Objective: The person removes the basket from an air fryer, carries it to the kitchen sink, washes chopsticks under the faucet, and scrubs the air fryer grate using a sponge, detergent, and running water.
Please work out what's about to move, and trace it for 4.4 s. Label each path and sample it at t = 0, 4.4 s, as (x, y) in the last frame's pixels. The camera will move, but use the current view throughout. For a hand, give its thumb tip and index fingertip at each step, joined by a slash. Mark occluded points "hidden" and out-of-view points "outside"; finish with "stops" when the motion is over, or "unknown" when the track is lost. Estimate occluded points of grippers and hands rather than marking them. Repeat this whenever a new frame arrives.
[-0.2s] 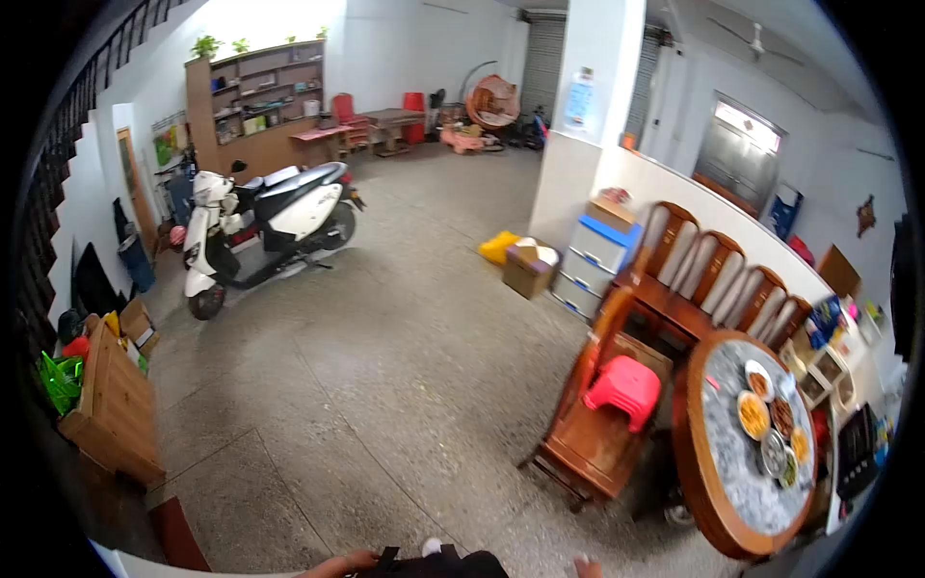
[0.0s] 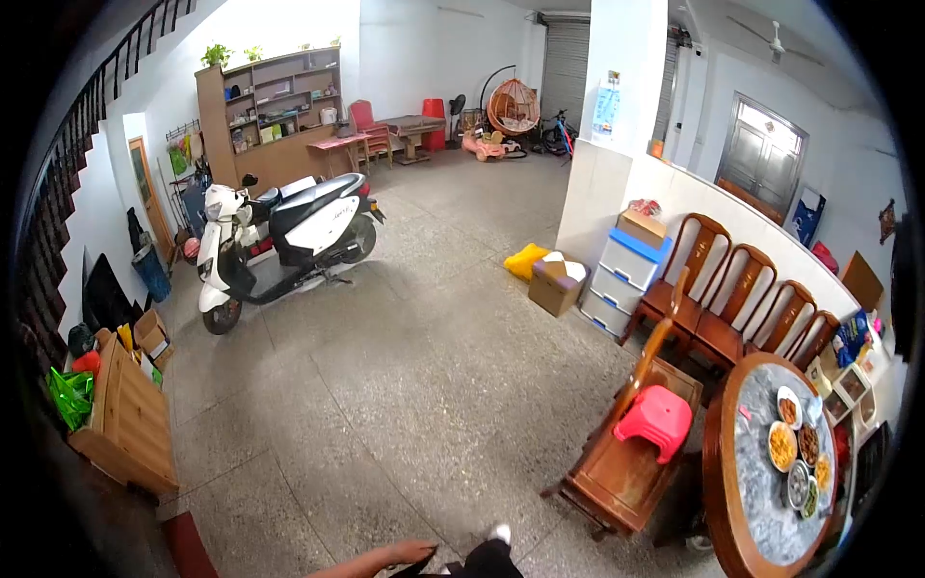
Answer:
left hand: (429, 562)/(432, 562) (377, 160)/(376, 162)
right hand: (619, 565)/(626, 566) (427, 153)/(430, 155)

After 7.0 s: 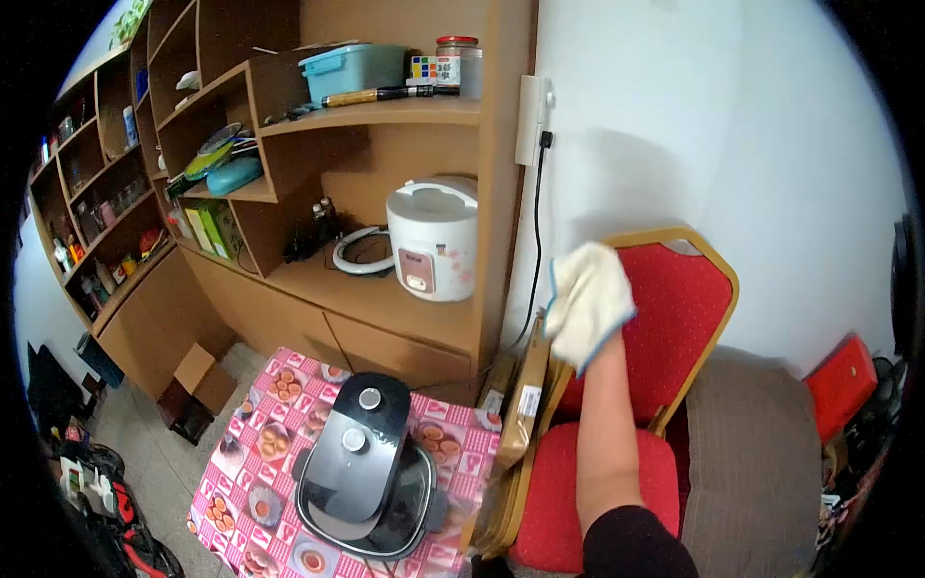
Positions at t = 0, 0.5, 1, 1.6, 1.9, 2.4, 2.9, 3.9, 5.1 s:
white cloth with blue trim: hidden hidden (623, 222) (473, 498) (472, 501) (392, 564) (351, 501) (418, 262) (469, 500)
black power plug with cord: (545, 140) (572, 171) (596, 201) (494, 466) (447, 548) (448, 552) stops
pair of wooden chopsticks: (379, 568) (379, 568) (379, 568) (379, 568) (359, 561) outside (297, 536) (298, 508) (278, 420)
air fryer lid with two knobs: (356, 455) (356, 455) (356, 455) (356, 455) (356, 455) (356, 455) (323, 425) (376, 319) (376, 319)
black air fryer basket with grate: (369, 503) (369, 503) (369, 503) (369, 503) (369, 503) (369, 503) (369, 503) (369, 503) (374, 482)

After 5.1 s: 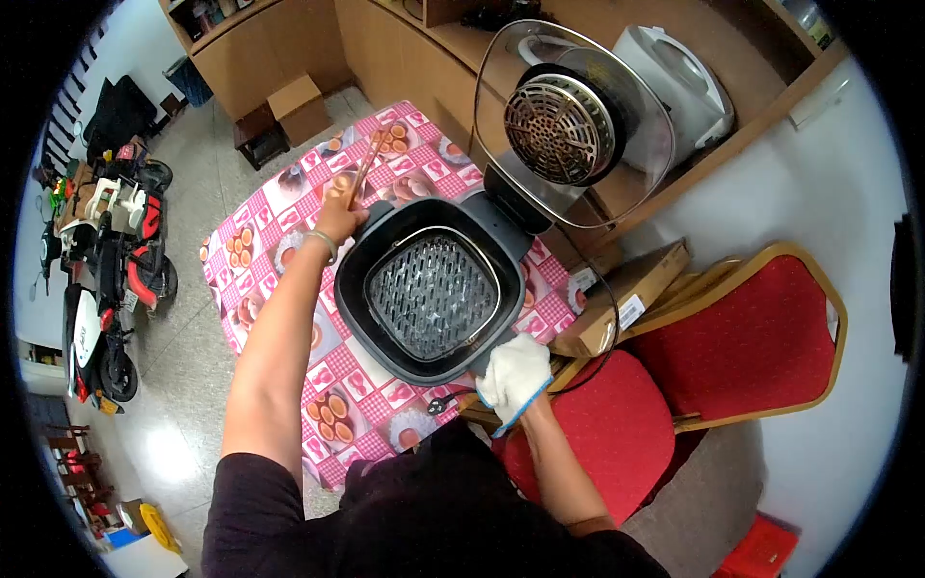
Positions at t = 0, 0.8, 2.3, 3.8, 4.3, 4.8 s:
white cloth with blue trim: (515, 377) (298, 539) (122, 529) hidden hidden hidden
pair of wooden chopsticks: (363, 172) (170, 572) hidden hidden hidden hidden
black air fryer basket with grate: (429, 292) (245, 559) (152, 570) hidden hidden hidden
left hand: (366, 213)/(361, 205) outside outside unknown
right hand: (494, 375)/(504, 363) (293, 550)/(298, 547) (130, 539)/(126, 535) unknown

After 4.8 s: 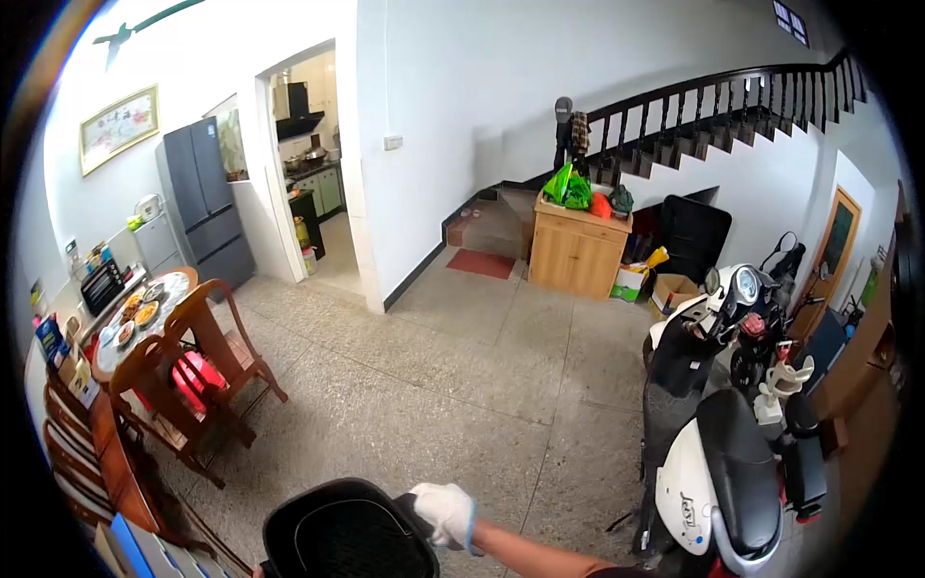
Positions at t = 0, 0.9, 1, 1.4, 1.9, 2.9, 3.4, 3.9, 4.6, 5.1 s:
white cloth with blue trim: (445, 514) (374, 281) (362, 265) (309, 227) (322, 207) (324, 172) (351, 175) (359, 168) (370, 159) (383, 153)
pair of wooden chopsticks: (274, 467) (272, 263) (263, 254) (238, 242) (275, 206) (294, 179) (328, 167) (326, 163) (348, 152) (358, 150)
black air fryer basket with grate: (348, 539) (319, 283) (310, 269) (276, 243) (296, 213) (309, 180) (337, 174) (341, 168) (357, 158) (370, 153)
left hand: (263, 565)/(275, 560) (279, 279)/(280, 283) (272, 268)/(273, 271) (248, 250)/(250, 253) (278, 213)/(279, 216) (297, 184)/(298, 186) (327, 172)/(327, 173) (329, 166)/(329, 167) (348, 156)/(348, 157) (359, 152)/(360, 153)
right hand: (413, 519)/(410, 507) (363, 272)/(363, 277) (351, 261)/(353, 263) (300, 233)/(299, 229) (321, 205)/(318, 206) (319, 174)/(321, 175) (352, 173)/(352, 173) (356, 167)/(357, 168) (371, 158)/(370, 159) (381, 153)/(383, 154)

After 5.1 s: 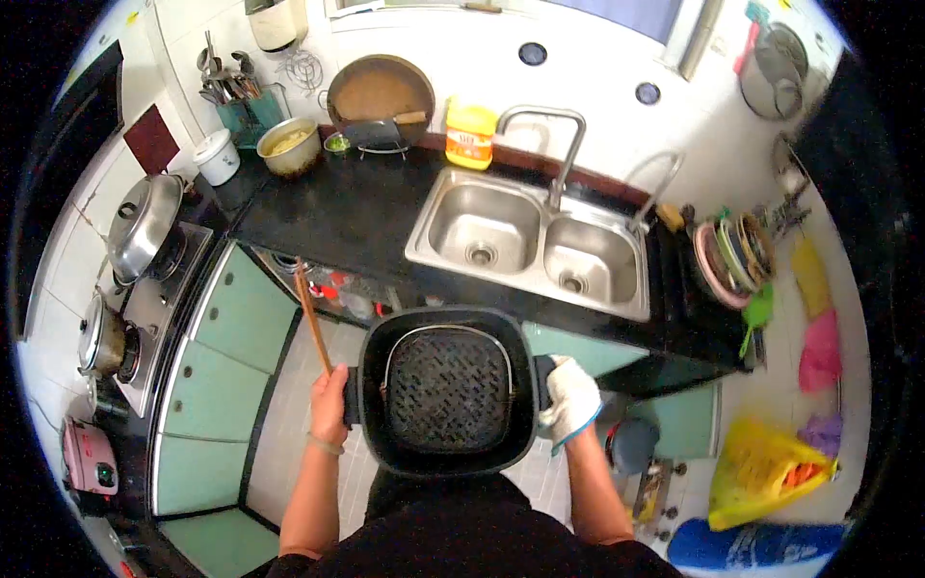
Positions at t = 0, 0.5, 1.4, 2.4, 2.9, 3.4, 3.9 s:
white cloth with blue trim: (569, 400) (476, 243) (560, 198) (510, 200) (508, 207) (514, 201) (537, 232)
pair of wooden chopsticks: (314, 321) (284, 195) (424, 137) (474, 194) (484, 197) (458, 201) (487, 185)
black air fryer basket with grate: (448, 390) (376, 236) (383, 186) stops
left hand: (343, 367)/(350, 377) (301, 220)/(310, 226) (410, 159)/(416, 163) (461, 209)/(455, 218) (471, 214)/(464, 220) (493, 165)/(499, 170) (502, 143)/(506, 157)
right hand: (544, 381)/(551, 364) (459, 227)/(457, 231) (552, 187)/(556, 192) (493, 192)/(494, 196) (493, 201)/(496, 206) (507, 186)/(515, 189) (524, 218)/(535, 221)

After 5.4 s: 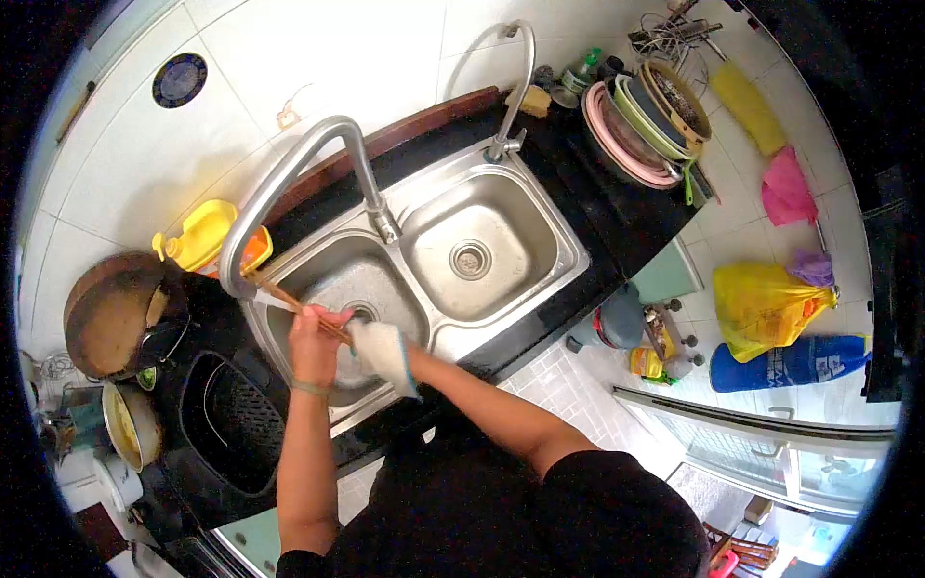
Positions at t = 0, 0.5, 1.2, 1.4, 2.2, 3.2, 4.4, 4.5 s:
white cloth with blue trim: (383, 354) (587, 262) (406, 394) (512, 311) (410, 268) (485, 275) (299, 317) (308, 290)
pair of wooden chopsticks: (301, 308) (321, 325) (309, 349) (311, 341) (321, 356) (316, 305) (319, 341) (325, 340)
left hand: (305, 307)/(322, 310) (315, 311)/(328, 310) (298, 318)/(309, 317) (305, 316)/(314, 317) (308, 328)/(319, 328) (311, 300)/(319, 290) (325, 359)/(329, 365) (331, 372)/(335, 380)
right hand: (366, 347)/(366, 334) (570, 259)/(570, 253) (401, 420)/(387, 411) (511, 333)/(496, 317) (397, 256)/(409, 244) (494, 272)/(483, 250) (298, 304)/(301, 297) (302, 276)/(308, 278)

